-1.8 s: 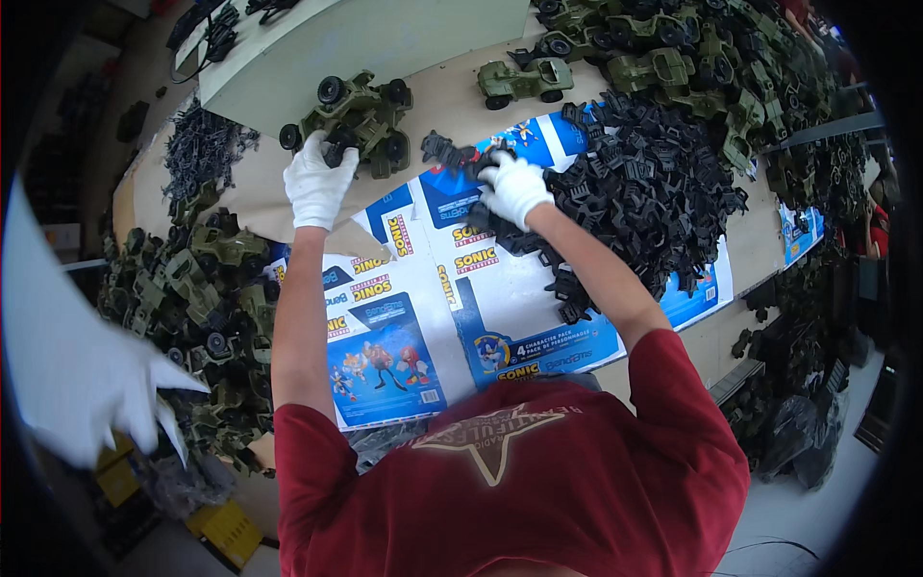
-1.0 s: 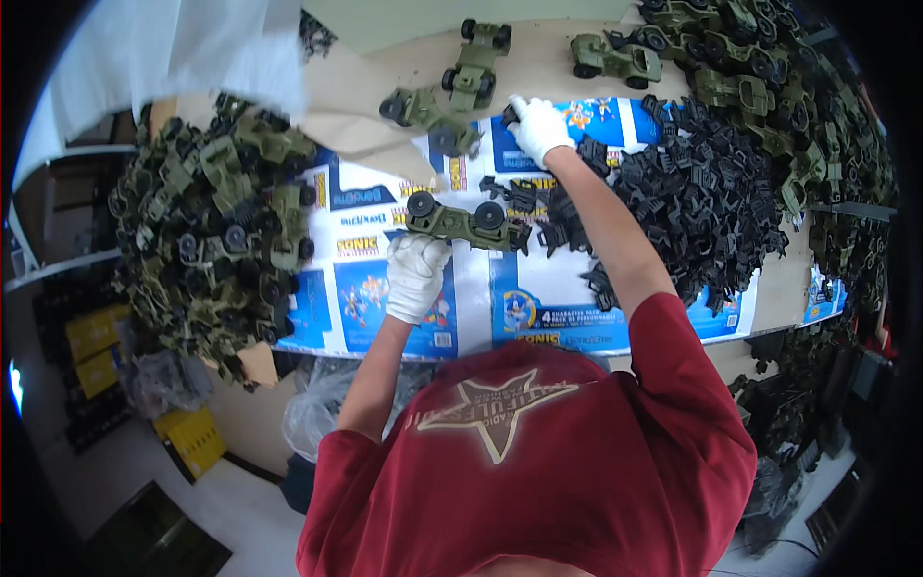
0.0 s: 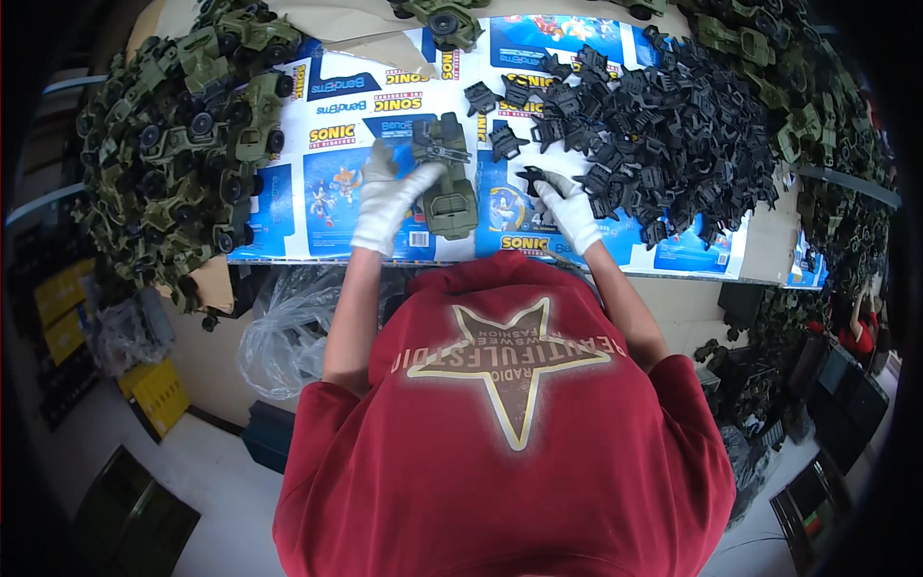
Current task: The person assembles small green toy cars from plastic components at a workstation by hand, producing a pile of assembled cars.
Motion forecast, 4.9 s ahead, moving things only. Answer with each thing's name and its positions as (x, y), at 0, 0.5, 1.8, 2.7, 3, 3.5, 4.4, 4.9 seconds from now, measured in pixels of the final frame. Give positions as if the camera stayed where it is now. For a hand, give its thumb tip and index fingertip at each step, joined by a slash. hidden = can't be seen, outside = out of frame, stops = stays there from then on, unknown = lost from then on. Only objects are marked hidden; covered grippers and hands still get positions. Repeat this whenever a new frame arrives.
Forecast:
green toy car with mounted gun: (446, 176) (441, 168) (502, 230) (518, 221) (514, 220) (501, 189) hidden hidden
green toy car: (438, 17) (438, 17) (438, 17) (438, 17) (438, 17) (438, 17) (433, 98) (426, 163)
black plastic bumper part: hidden hidden hidden hidden hidden hidden (587, 63) (578, 39)
left hand: (430, 164)/(380, 139) (451, 167)/(396, 138) (523, 246)/(497, 168) (539, 238)/(514, 123) (535, 233)/(511, 133) (502, 169)/(474, 128) (423, 94)/(425, 81) (441, 148)/(398, 136)
right hand: (536, 187)/(537, 174) (536, 174)/(553, 161) (582, 196)/(548, 156) (573, 139)/(528, 138) (533, 178)/(531, 140) (524, 197)/(506, 183) (584, 66)/(600, 65) (567, 56)/(588, 30)

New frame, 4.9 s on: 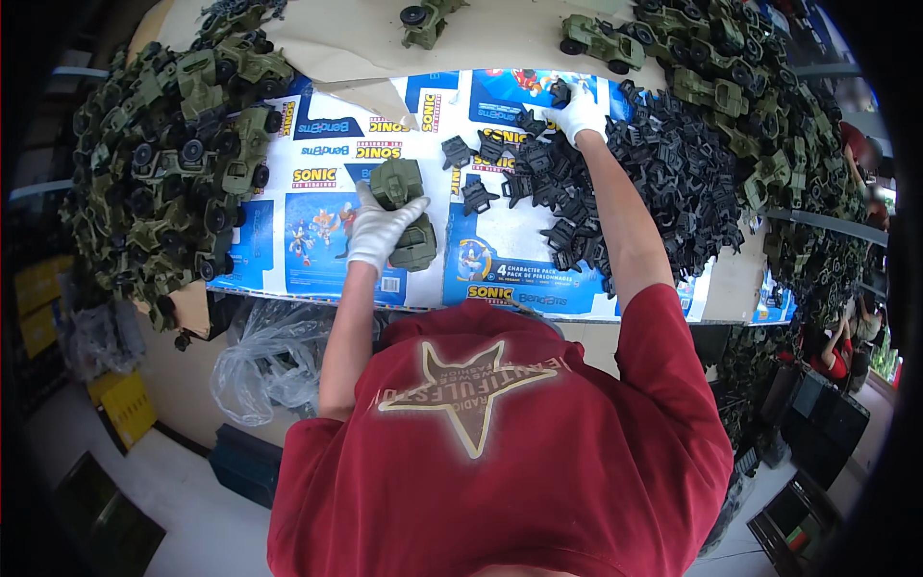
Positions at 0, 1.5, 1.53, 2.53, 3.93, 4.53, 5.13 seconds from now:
green toy car: (404, 213) (483, 277) (483, 282) (515, 210) hidden hidden hidden
green toy car: (428, 19) (428, 19) (428, 19) (428, 19) (394, 242) (457, 268) (469, 263)
black plastic bumper part: (558, 94) (502, 193) (502, 194) hidden hidden hidden hidden
black plastic bumper part: hidden hidden hidden hidden (500, 257) (506, 199) (507, 194)
left hand: (418, 201)/(378, 184) (517, 265)/(480, 199) (511, 262)/(471, 193) (452, 167)/(424, 154) (404, 232)/(369, 196) (481, 263)/(476, 211) (497, 258)/(479, 205)
right hand: (546, 111)/(569, 85) (519, 203)/(495, 189) (516, 203)/(492, 191) (559, 207)/(544, 184) (502, 266)/(506, 228) (531, 210)/(499, 186) (528, 199)/(499, 186)

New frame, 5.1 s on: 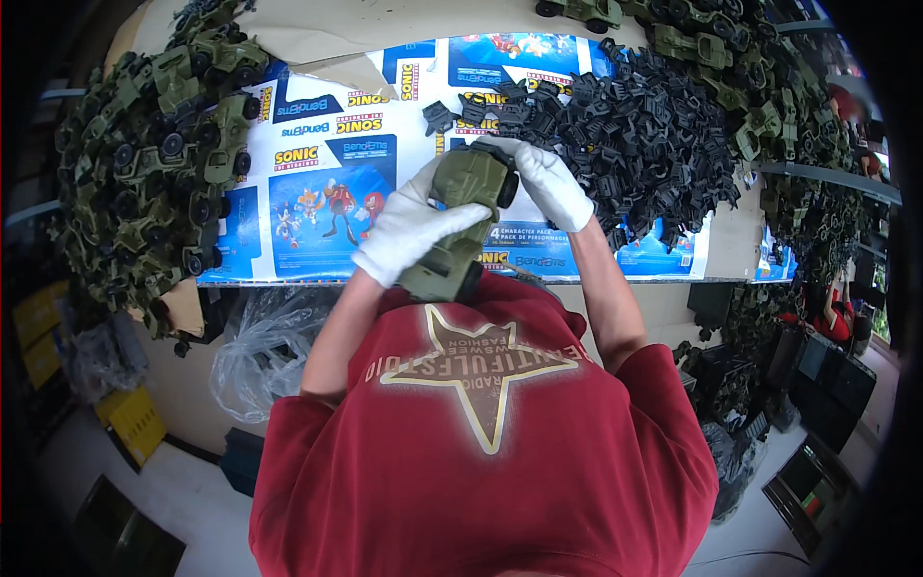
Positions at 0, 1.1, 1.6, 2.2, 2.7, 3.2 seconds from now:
green toy car: (580, 12) (580, 12) outside (515, 91) (394, 227) (428, 221)
black plastic bumper part: (438, 117) (438, 117) (438, 117) (438, 117) (433, 114) (453, 145)
left hand: (484, 213)/(462, 163) (443, 179)/(417, 150) (411, 170)/(386, 147) (417, 168)/(391, 144) (404, 197)/(384, 172) (437, 202)/(437, 154)
right hand: (512, 150)/(481, 143) (468, 229)/(454, 203) (596, 21)/outside (499, 95)/(519, 83) (433, 125)/(435, 98) (452, 126)/(448, 124)

